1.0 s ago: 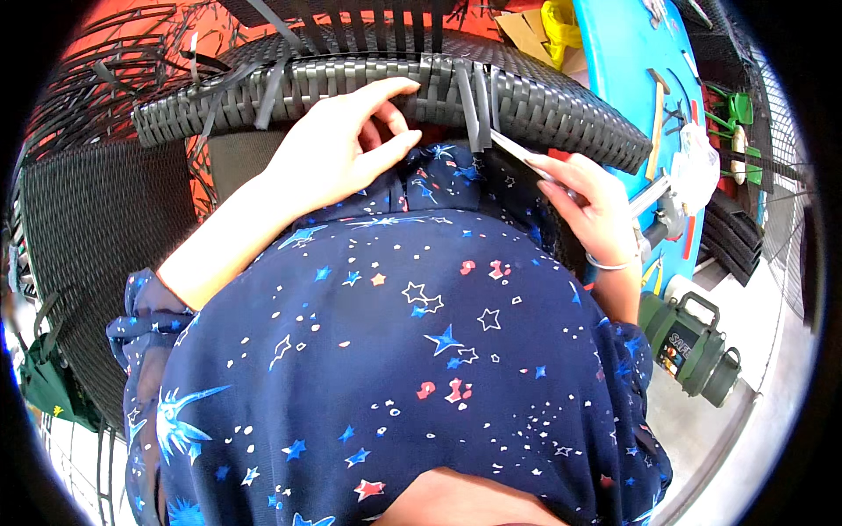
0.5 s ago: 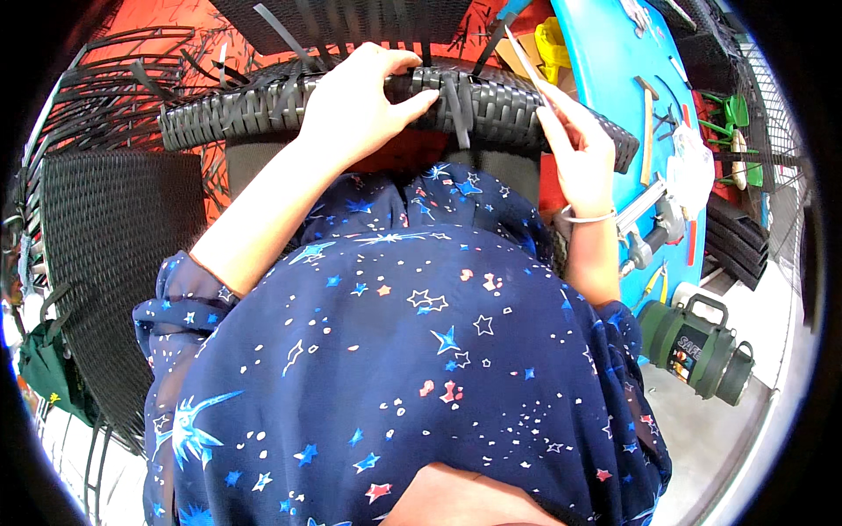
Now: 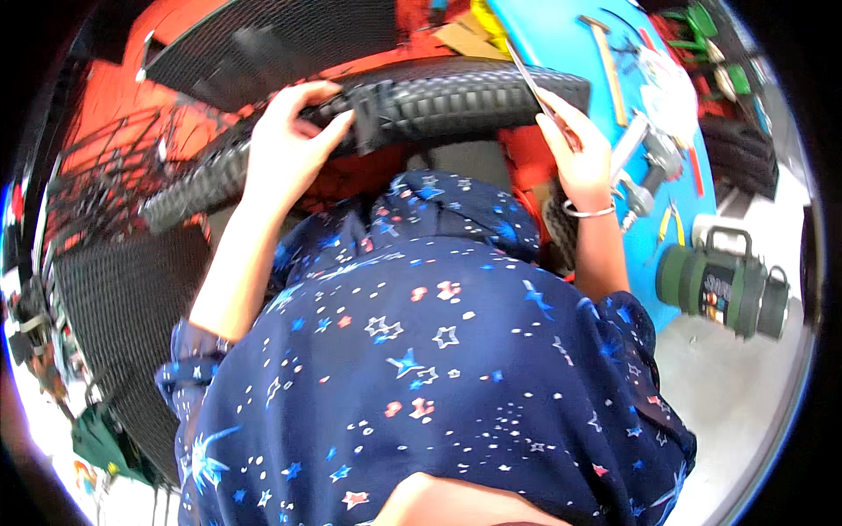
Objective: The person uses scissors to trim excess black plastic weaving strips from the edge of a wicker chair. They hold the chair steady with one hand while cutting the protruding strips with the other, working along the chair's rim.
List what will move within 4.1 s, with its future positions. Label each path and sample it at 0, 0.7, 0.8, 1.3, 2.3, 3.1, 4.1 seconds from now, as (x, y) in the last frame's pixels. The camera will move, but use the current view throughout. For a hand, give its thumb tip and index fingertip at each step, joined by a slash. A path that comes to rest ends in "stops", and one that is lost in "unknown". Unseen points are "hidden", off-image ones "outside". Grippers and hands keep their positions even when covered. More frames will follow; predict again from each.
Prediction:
flat metal blade tool: (531, 84) (575, 57) stops
yellow-handled pliers: (671, 221) (671, 221) (671, 221) hidden hidden hidden (413, 164)
black wicker chair panel: (368, 112) (384, 114) (383, 114) (343, 127) (316, 143) (305, 150) (302, 155)
left hand: (340, 120)/(328, 88) (284, 139)/(285, 124) (279, 143)/(281, 128) (290, 135)/(291, 109) (308, 125)/(314, 115) (279, 137)/(288, 115) (316, 111)/(323, 115)
right hand: (538, 122)/(538, 93) (569, 75)/(573, 56) (569, 70)/(570, 52) (671, 165)/(677, 166) (654, 186)/(666, 196) (687, 193)/(691, 203) (411, 206)/(399, 162)

